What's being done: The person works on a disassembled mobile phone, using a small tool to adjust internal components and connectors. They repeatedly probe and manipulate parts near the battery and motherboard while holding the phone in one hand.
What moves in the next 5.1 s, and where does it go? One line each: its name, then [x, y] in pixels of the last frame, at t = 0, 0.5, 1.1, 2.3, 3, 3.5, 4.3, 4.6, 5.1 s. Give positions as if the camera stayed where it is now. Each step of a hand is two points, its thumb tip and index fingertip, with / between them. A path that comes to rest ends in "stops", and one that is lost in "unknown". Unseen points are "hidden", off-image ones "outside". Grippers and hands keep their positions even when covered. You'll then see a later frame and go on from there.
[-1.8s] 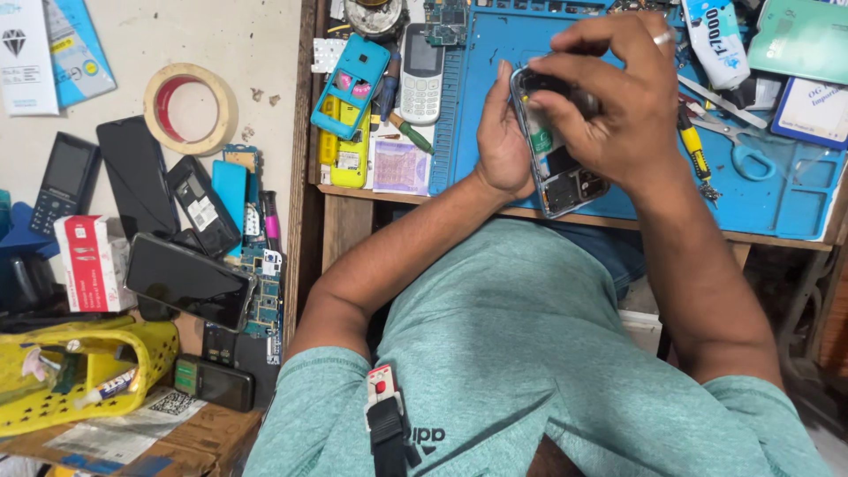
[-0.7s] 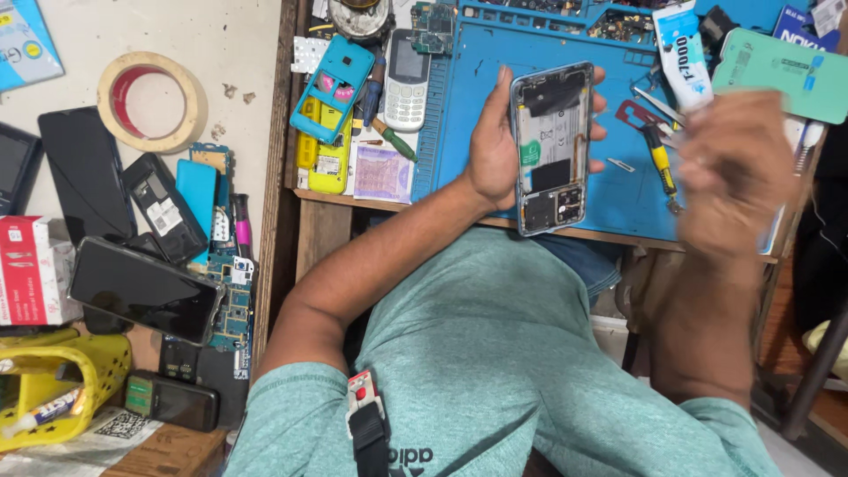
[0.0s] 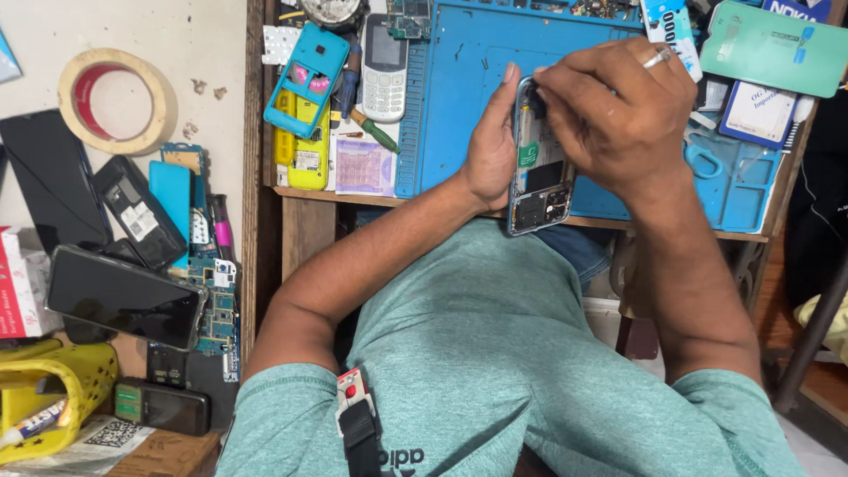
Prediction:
disassembled smartphone with exposed internals: [541, 156] [529, 161] [537, 144] [523, 107] [523, 127] [469, 214] [483, 170] [510, 146] [541, 177]
small thin metal blade tool: hidden hidden hidden [598, 157] [637, 211] [591, 291] hidden hidden hidden
left hand: [506, 72]/[576, 92] [523, 71]/[576, 119] [496, 60]/[584, 80] [458, 42]/[539, 56] [465, 58]/[539, 87] [423, 155]/[487, 151] [426, 101]/[508, 93] [443, 75]/[534, 58] [482, 97]/[580, 91]
right hand: [550, 83]/[551, 82] [565, 77]/[574, 81] [601, 137]/[611, 130] [614, 173]/[619, 171] [651, 215]/[654, 211] [601, 292]/[601, 281] outside outside outside

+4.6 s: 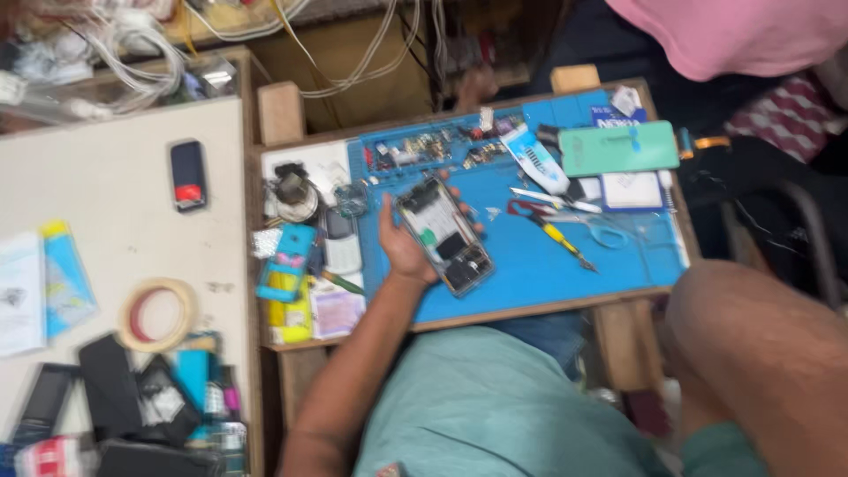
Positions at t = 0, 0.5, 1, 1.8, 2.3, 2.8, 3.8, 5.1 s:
disassembled smartphone with exposed internals: [444, 236] [469, 253] [460, 228] [479, 229] [476, 239] [483, 234] [484, 243] [481, 245]
small thin metal blade tool: hidden hidden hidden [540, 186] [515, 203] [537, 190] [485, 192] [475, 202]
left hand: [384, 196]/[445, 176] [411, 204]/[477, 189] [407, 169]/[477, 157] [424, 178]/[494, 168] [418, 184]/[512, 194] [422, 188]/[503, 190] [439, 210]/[492, 195] [441, 215]/[484, 206]
right hand: [782, 312]/[778, 303] [799, 306]/[797, 299] [775, 243]/[775, 238] [540, 185]/[543, 182] [518, 192]/[521, 188] [544, 189]/[548, 183] [485, 196]/[490, 190] [475, 202]/[486, 202]

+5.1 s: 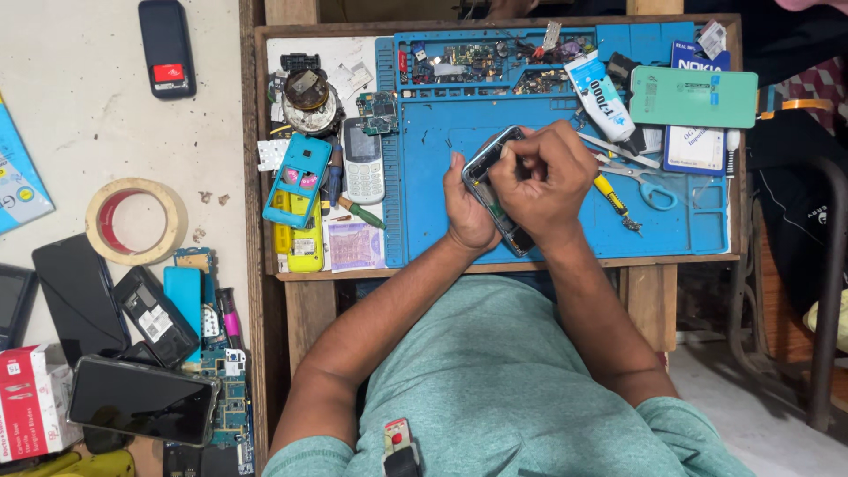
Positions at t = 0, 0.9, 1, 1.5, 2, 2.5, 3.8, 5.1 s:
disassembled smartphone with exposed internals: [501, 193] [452, 240] [444, 261] [401, 276] [434, 223] [481, 177] [487, 171] [485, 169]
small thin metal blade tool: [505, 147] hidden hidden hidden hidden hidden [459, 179] [457, 175]
left hand: [455, 156]/[508, 145] [410, 211]/[465, 194] [394, 240]/[446, 217] [364, 273]/[407, 250] [400, 205]/[450, 185] [440, 164]/[501, 155] [444, 160]/[511, 161] [444, 158]/[509, 154]
right hand: [506, 146]/[519, 147] [466, 187]/[476, 188] [446, 210]/[456, 209] [392, 262]/[396, 256] [430, 199]/[437, 197] [462, 182]/[470, 180] stops

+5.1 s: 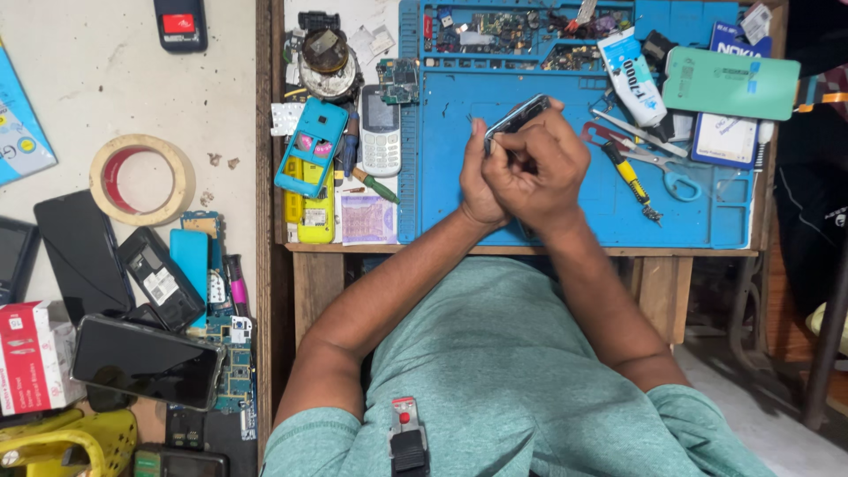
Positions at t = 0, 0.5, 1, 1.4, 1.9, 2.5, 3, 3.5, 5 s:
disassembled smartphone with exposed internals: [517, 138] [517, 137] [522, 172] [537, 148] [534, 157] [533, 176] [545, 156] [537, 182] [522, 145]
small thin metal blade tool: [493, 139] [487, 141] [515, 130] [514, 136] [513, 143] [512, 152] [523, 151] [533, 149] [511, 137]
left hand: [474, 122]/[543, 123] [474, 126]/[538, 126] [470, 121]/[536, 124] [463, 123]/[558, 126] [440, 131]/[561, 132] [453, 124]/[560, 132] [446, 138]/[580, 143] [475, 118]/[566, 134] [480, 127]/[554, 122]
right hand: [495, 147]/[506, 146] [492, 146]/[502, 140] [518, 140]/[530, 133] [483, 180]/[492, 177] [501, 176]/[504, 174] [516, 159]/[522, 152] [481, 184]/[488, 179] [537, 152]/[544, 148] [507, 148]/[522, 144]

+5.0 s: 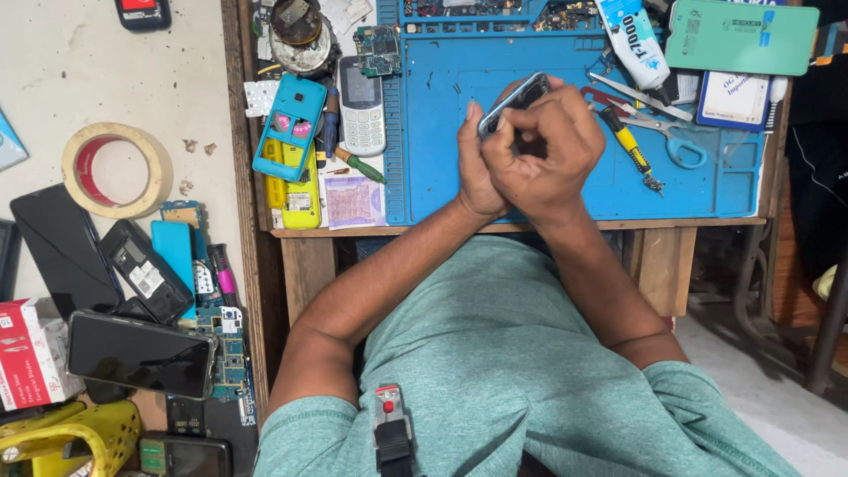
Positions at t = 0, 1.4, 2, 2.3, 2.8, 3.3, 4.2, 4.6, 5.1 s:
disassembled smartphone with exposed internals: [514, 122] [515, 120] [512, 122] [511, 122] [514, 121] [515, 124] [513, 121] [514, 124] [522, 156]
small thin metal blade tool: [501, 114] [504, 109] [486, 136] [486, 133] [488, 135] [507, 110] [500, 117] [496, 123] [548, 82]
right hand: [497, 127]/[513, 122] [495, 129]/[506, 125] [490, 139]/[501, 134] [491, 139]/[501, 131] [492, 139]/[502, 134] [505, 120]/[520, 116] [498, 124]/[512, 121] [498, 133]/[510, 128] [545, 89]/[559, 96]

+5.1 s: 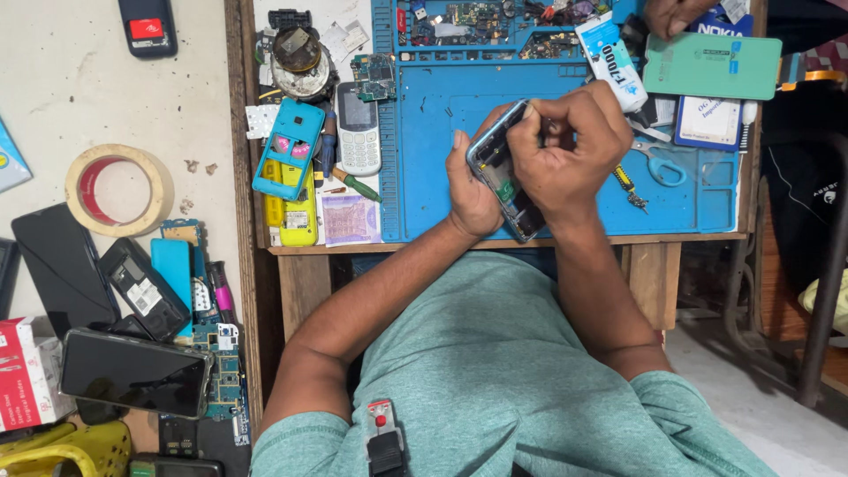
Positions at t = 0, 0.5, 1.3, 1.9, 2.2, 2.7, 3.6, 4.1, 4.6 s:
disassembled smartphone with exposed internals: [509, 172] [503, 175] [501, 147] [506, 145] [508, 148] [508, 148] [513, 179] stops
small thin metal blade tool: [529, 105] [508, 119] [485, 141] [481, 148] [491, 141] [484, 152] [529, 113] stops
left hand: [455, 134]/[526, 114] [456, 128]/[525, 116] [457, 125]/[528, 121] [444, 130]/[531, 125] [442, 132]/[535, 118] [446, 135]/[536, 122] [444, 112]/[532, 113] [443, 118]/[527, 120] [451, 127]/[521, 127]
right hand: [526, 111]/[539, 117] [509, 126]/[523, 125] [485, 151]/[496, 144] [484, 158]/[491, 152] [489, 150]/[500, 143] [485, 162]/[497, 154] [538, 116]/[541, 105] [533, 122]/[539, 115] [530, 122]/[537, 115]

